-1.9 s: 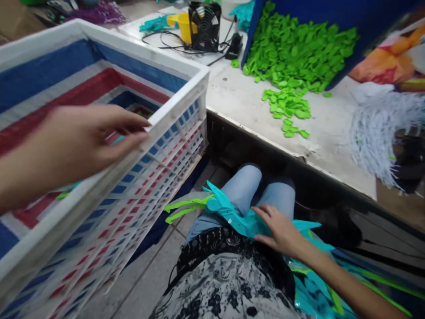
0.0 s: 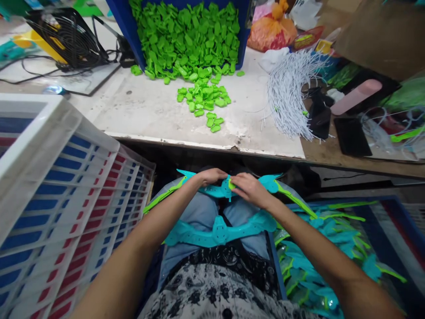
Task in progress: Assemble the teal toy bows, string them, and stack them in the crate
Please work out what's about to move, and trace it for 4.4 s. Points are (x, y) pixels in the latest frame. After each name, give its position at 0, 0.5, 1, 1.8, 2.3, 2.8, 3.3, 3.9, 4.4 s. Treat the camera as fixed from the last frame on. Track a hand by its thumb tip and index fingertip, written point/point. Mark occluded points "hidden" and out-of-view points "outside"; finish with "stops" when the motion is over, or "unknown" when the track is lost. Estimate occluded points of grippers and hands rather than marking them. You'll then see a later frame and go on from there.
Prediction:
small green plastic cap: hidden hidden hidden (250, 138) (232, 188) (231, 191) (232, 192) (231, 184) (228, 185)
left hand: (232, 177)/(232, 180) (233, 182)/(230, 183) (232, 187)/(230, 179) (233, 188)/(228, 185) (238, 173)/(226, 185) (236, 186)/(228, 186) (235, 185)/(233, 175) (222, 185)/(229, 177) (224, 190)/(224, 177)
right hand: (233, 188)/(229, 181) (228, 189)/(230, 175) (227, 152)/(224, 151) (249, 133)/(252, 128) (234, 194)/(231, 188) (232, 193)/(233, 181) (231, 162)/(229, 162) (240, 130)/(241, 136) (252, 139)/(244, 138)

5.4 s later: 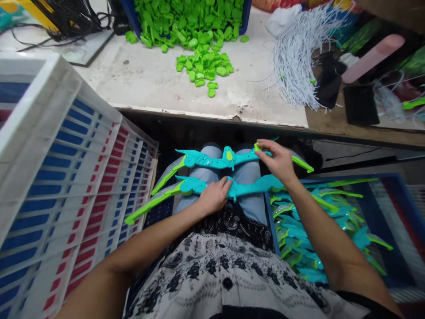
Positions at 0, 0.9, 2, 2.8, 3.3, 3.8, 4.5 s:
teal toy bow with green tips: (230, 189) (227, 182) (225, 193) (226, 192) (224, 194) (225, 192) (219, 187)
small green plastic cap: (257, 147) (229, 190) hidden hidden hidden hidden hidden
small green plastic cap: hidden hidden hidden (230, 112) (225, 192) (227, 196) (220, 185)
left hand: (225, 199)/(231, 182) (233, 186)/(227, 183) (228, 196)/(226, 176) (230, 186)/(228, 188) (232, 184)/(228, 188) (232, 190)/(229, 188) (227, 167)/(226, 156)
right hand: (258, 151)/(258, 146) (230, 192)/(233, 175) (221, 94)/(223, 99) (232, 119)/(232, 115) (229, 199)/(223, 194) (226, 195)/(229, 187) (306, 83)/(302, 85)

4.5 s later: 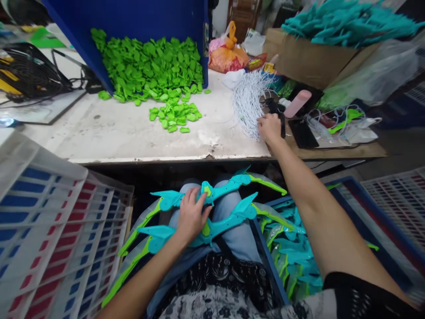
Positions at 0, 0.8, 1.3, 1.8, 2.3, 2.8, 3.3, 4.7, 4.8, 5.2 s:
teal toy bow with green tips: (205, 232) (205, 232) (205, 232) (205, 232) (205, 232) (207, 230) (198, 234) (206, 244) stops
small green plastic cap: (206, 229) (206, 229) (206, 229) (206, 229) (206, 229) (207, 227) (198, 231) (203, 240) stops
white bowstring: hidden hidden (287, 170) (285, 181) (279, 197) (254, 244) (280, 256) stops
white bowstring: hidden hidden (286, 166) (282, 172) (277, 172) (280, 174) (278, 175) (265, 167) (286, 174) (217, 212)
left hand: (209, 206)/(207, 194) (203, 204)/(203, 188) (219, 207)/(218, 197) (273, 234)/(275, 238) (291, 232)/(290, 235) (214, 254)/(206, 266) (209, 240)/(207, 228) (272, 204)/(272, 209) (256, 201)/(256, 206) (140, 214)/(143, 220)
right hand: (260, 123)/(258, 123) (259, 131)/(264, 130) (297, 208)/(298, 209) (301, 232)/(297, 231) (298, 234)/(294, 231) (299, 233)/(298, 233) (303, 234)/(302, 234) (283, 204)/(286, 198) (283, 203)/(291, 193) (281, 203)/(289, 190)

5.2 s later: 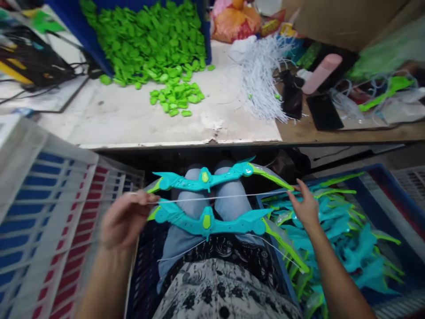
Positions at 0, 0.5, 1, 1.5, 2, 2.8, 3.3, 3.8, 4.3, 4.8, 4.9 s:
teal toy bow with green tips: (205, 180) (206, 178) (205, 183) (206, 183) (195, 189) (190, 201) (199, 196) (200, 199) (204, 194) (214, 191) (217, 191)
small green plastic cap: (205, 176) (205, 174) hidden hidden hidden hidden (199, 189) (202, 192) (205, 187) (214, 185) (218, 185)
white bowstring: (216, 198) (240, 206) (175, 203) (176, 201) (173, 205) (177, 206) (204, 219) (206, 216) (212, 215) (226, 217) (229, 219)
left hand: (138, 196)/(141, 202) (189, 216)/(194, 216) (110, 183)/(118, 183) (112, 180)/(120, 179) (106, 184)/(115, 179) (116, 201)/(123, 196) (100, 197)/(109, 196) (104, 194)/(115, 194) (103, 198)/(108, 198) (128, 194)/(131, 194) (132, 194)/(137, 191)
right hand: (288, 190)/(299, 177) (189, 187)/(177, 181) (198, 186)/(192, 178) (199, 186)/(192, 179) (186, 186)/(181, 174) (129, 120)/(130, 123) (118, 198)/(119, 200) (115, 192)/(109, 191) (107, 199)/(105, 199) (130, 191)/(128, 193) (134, 189)/(134, 192)

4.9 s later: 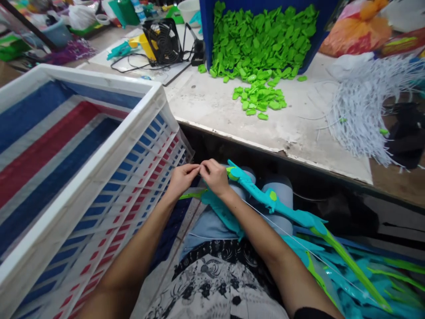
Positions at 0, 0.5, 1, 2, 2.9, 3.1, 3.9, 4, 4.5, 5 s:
teal toy bow with green tips: (246, 230) (246, 232) (245, 235) (247, 233) (251, 241) (250, 241) (242, 247) (239, 248) (234, 246) (224, 221)
white bowstring: (212, 237) (215, 240) (215, 243) (224, 287) (200, 258) (202, 256) (206, 256) (205, 255) (201, 246) (202, 251)
white bowstring: (292, 237) (261, 228) stops
left hand: (202, 168)/(203, 167) (199, 233)/(202, 226) (198, 241)/(198, 243) (207, 230)/(216, 225) (167, 182)/(168, 187) (169, 182)/(170, 186) (169, 181)/(174, 176) (170, 181)/(175, 176) (174, 180)/(176, 180) (170, 170)/(170, 171)
right hand: (203, 165)/(200, 167) (193, 181)/(191, 179) (198, 193)/(190, 183) (197, 197)/(192, 184) (199, 197)/(196, 183) (199, 196)/(196, 182) (195, 196)/(193, 182) (192, 188)/(190, 175) (178, 163)/(181, 167) (165, 187)/(161, 189)

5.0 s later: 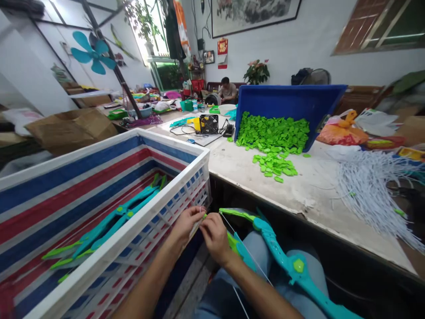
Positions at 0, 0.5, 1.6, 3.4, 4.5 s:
teal toy bow with green tips: (296, 269) (296, 269) (296, 269) (298, 261) (149, 244)
teal toy bow with green tips: (256, 273) (255, 279) outside (291, 278) (129, 232)
small green plastic cap: (299, 265) (299, 265) (299, 265) hidden (147, 246)
small green plastic cap: hidden hidden hidden (292, 273) (125, 232)
white bowstring: (239, 300) (247, 314) outside hidden hidden
white bowstring: (256, 264) (256, 264) hidden (353, 278) hidden
left hand: (207, 211)/(206, 212) (209, 216)/(207, 217) (211, 223)/(210, 224) (266, 241)/(276, 241) (123, 241)/(125, 236)
right hand: (201, 226)/(198, 227) (210, 217)/(206, 218) (213, 221)/(212, 223) unknown

